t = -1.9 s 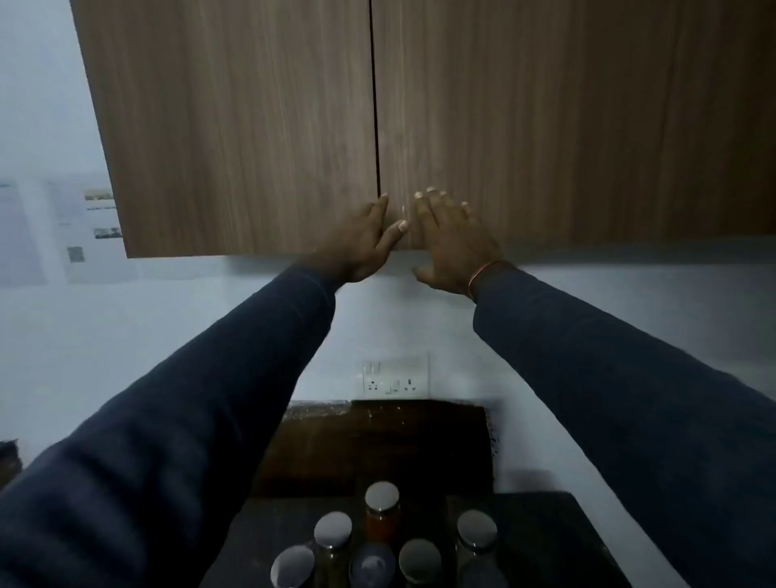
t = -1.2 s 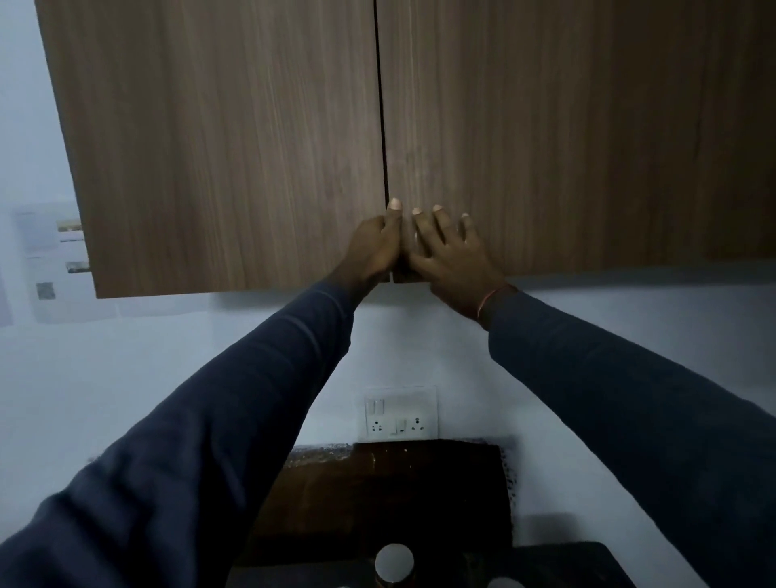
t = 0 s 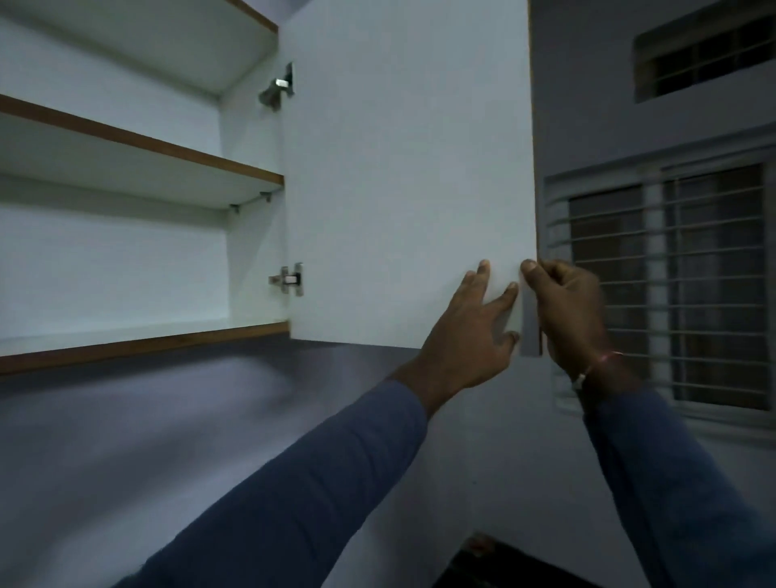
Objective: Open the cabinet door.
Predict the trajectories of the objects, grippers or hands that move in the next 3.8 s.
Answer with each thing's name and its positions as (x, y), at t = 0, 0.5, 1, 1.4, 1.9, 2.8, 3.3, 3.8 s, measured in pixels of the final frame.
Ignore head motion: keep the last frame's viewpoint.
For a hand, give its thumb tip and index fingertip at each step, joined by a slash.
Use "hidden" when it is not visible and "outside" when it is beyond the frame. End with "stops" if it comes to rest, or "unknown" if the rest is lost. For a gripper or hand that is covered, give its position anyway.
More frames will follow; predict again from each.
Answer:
right wooden cabinet door: (410, 172) (400, 193) (400, 193) hidden hidden hidden hidden hidden
left hand: (516, 331)/(512, 275) (427, 320)/(429, 315) outside outside outside unknown
right hand: (526, 261)/(514, 264) (453, 292)/(452, 283) outside outside outside unknown

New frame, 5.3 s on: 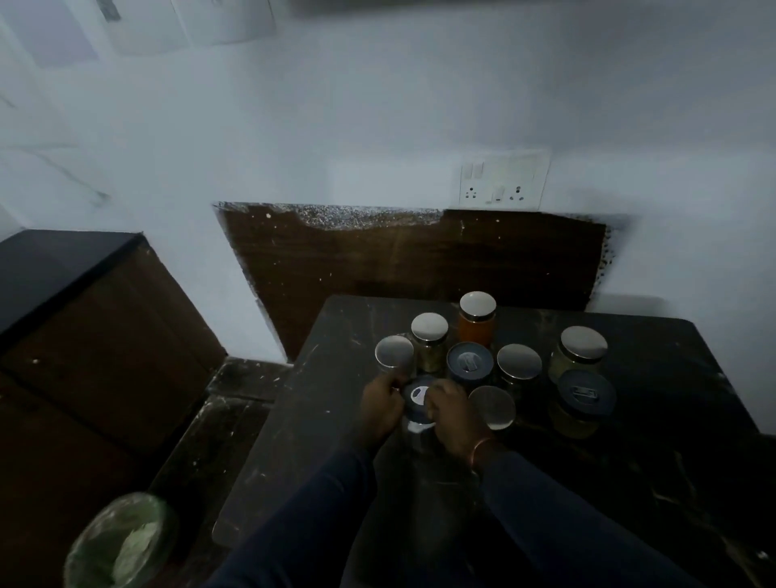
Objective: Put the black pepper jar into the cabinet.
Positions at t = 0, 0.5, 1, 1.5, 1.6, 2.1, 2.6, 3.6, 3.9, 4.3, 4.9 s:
black pepper jar with gray lid: (420, 415) (441, 364) (477, 334) (464, 330) (464, 329) (449, 47) outside outside outside stops
left hand: (395, 395)/(408, 390) (425, 333)/(447, 348) (444, 325)/(448, 324) (440, 332)/(440, 312) (438, 332)/(437, 311) (459, 120)/(422, 52) outside outside outside outside outside
right hand: (433, 408)/(422, 395) (458, 333)/(453, 330) (487, 314)/(491, 327) (483, 323)/(461, 334) (483, 322)/(462, 325) (526, 41)/(453, 86) outside outside outside outside outside

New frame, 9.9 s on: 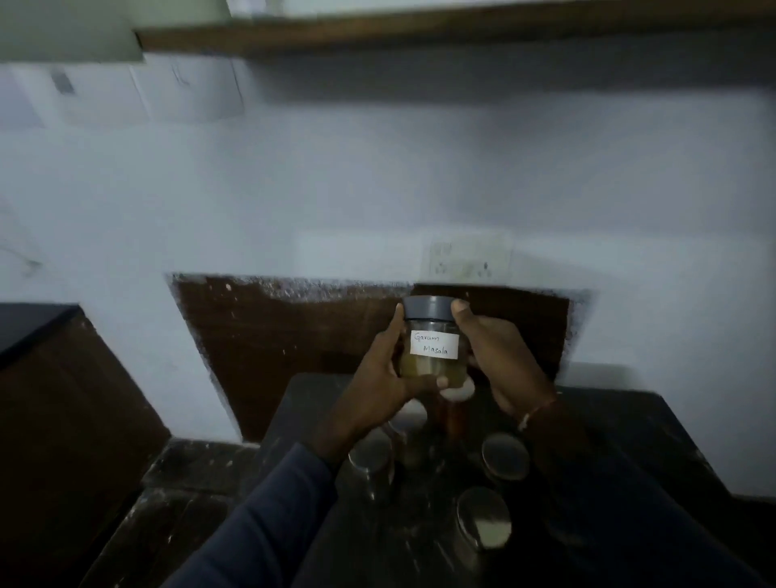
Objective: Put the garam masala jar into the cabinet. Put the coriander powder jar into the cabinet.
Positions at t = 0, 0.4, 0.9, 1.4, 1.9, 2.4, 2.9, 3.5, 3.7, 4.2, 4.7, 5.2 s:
garam masala jar with gray lid: (433, 342) outside (324, 8) (315, 27) (315, 28) (311, 27) stops
coriander powder jar with gray lid: (581, 518) (581, 518) (581, 518) (581, 518) (581, 518) (581, 518) (581, 518) (581, 518) (567, 515) (535, 538) (482, 502) (478, 484)
left hand: (444, 382)/(400, 303) (385, 1)/outside (279, 48)/(272, 61) (258, 32)/(251, 53) (260, 31)/(247, 51) (243, 17)/(230, 50) (400, 210)/(404, 237) (543, 537)/(547, 541) (534, 550)/(541, 550) (512, 506)/(519, 504) (469, 479)/(470, 463) (453, 476)/(452, 454)
right hand: (452, 303)/(437, 328) outside outside outside outside outside (441, 311)/(449, 288) (569, 545)/(585, 507) (573, 530)/(573, 524) (559, 511)/(557, 508) (487, 470)/(495, 458) (512, 464)/(485, 463)

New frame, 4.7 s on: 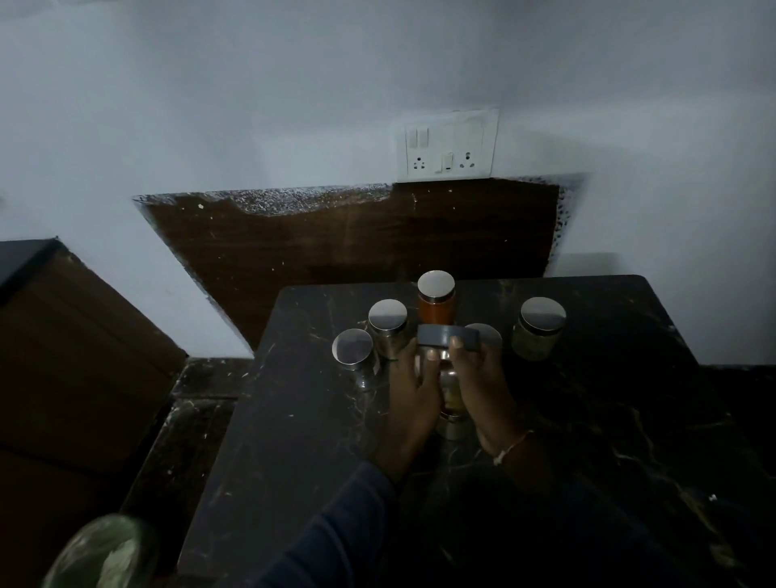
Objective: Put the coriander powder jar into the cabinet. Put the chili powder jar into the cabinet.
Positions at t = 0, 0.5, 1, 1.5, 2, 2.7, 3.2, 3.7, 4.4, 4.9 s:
coriander powder jar with gray lid: (447, 367) (447, 354) (441, 350) (428, 314) outside outside outside outside outside hidden
left hand: (432, 348)/(436, 336) (420, 348)/(421, 330) (417, 349)/(419, 324) (434, 336)/(405, 288) outside outside outside outside (375, 232)/(388, 218) (450, 419)/(440, 380)
right hand: (449, 339)/(460, 329) (477, 333)/(453, 335) (470, 336)/(449, 335) (455, 283)/(438, 287) outside outside outside outside (383, 254)/(376, 236) (436, 417)/(454, 375)

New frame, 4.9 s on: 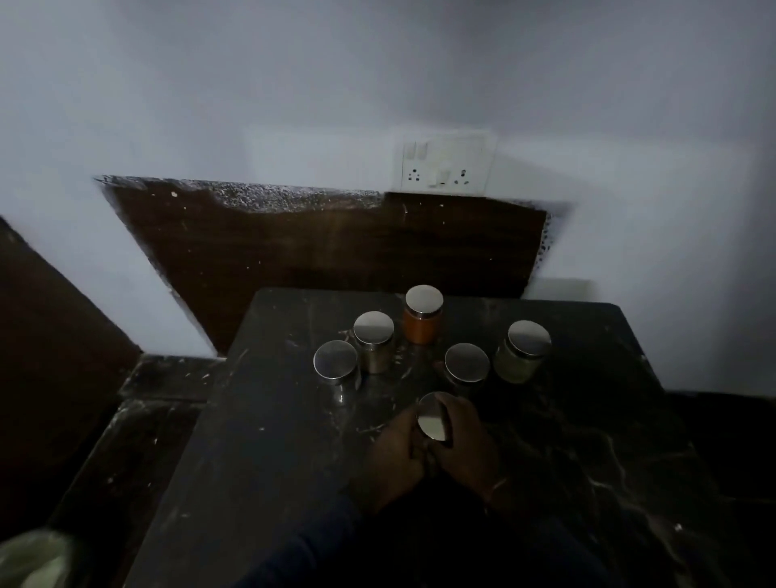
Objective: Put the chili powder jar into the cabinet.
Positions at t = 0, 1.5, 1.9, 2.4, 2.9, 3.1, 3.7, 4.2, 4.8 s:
red chili powder jar with silver lid: (422, 315) (422, 315) (418, 311) (418, 325) (425, 325) (431, 294) (425, 286) (420, 238) outside
left hand: (436, 443)/(427, 401) (410, 377)/(409, 349) (404, 314)/(400, 292) (411, 332)/(412, 320) (392, 322)/(395, 323) (376, 300)/(413, 320) (392, 285)/(393, 274) (401, 249)/(387, 218) outside
right hand: (420, 439)/(439, 396) (412, 381)/(420, 353) (398, 310)/(408, 272) (403, 338)/(415, 313) (413, 317)/(427, 285) (439, 269)/(443, 240) (445, 265)/(423, 263) (470, 202)/(429, 212) outside

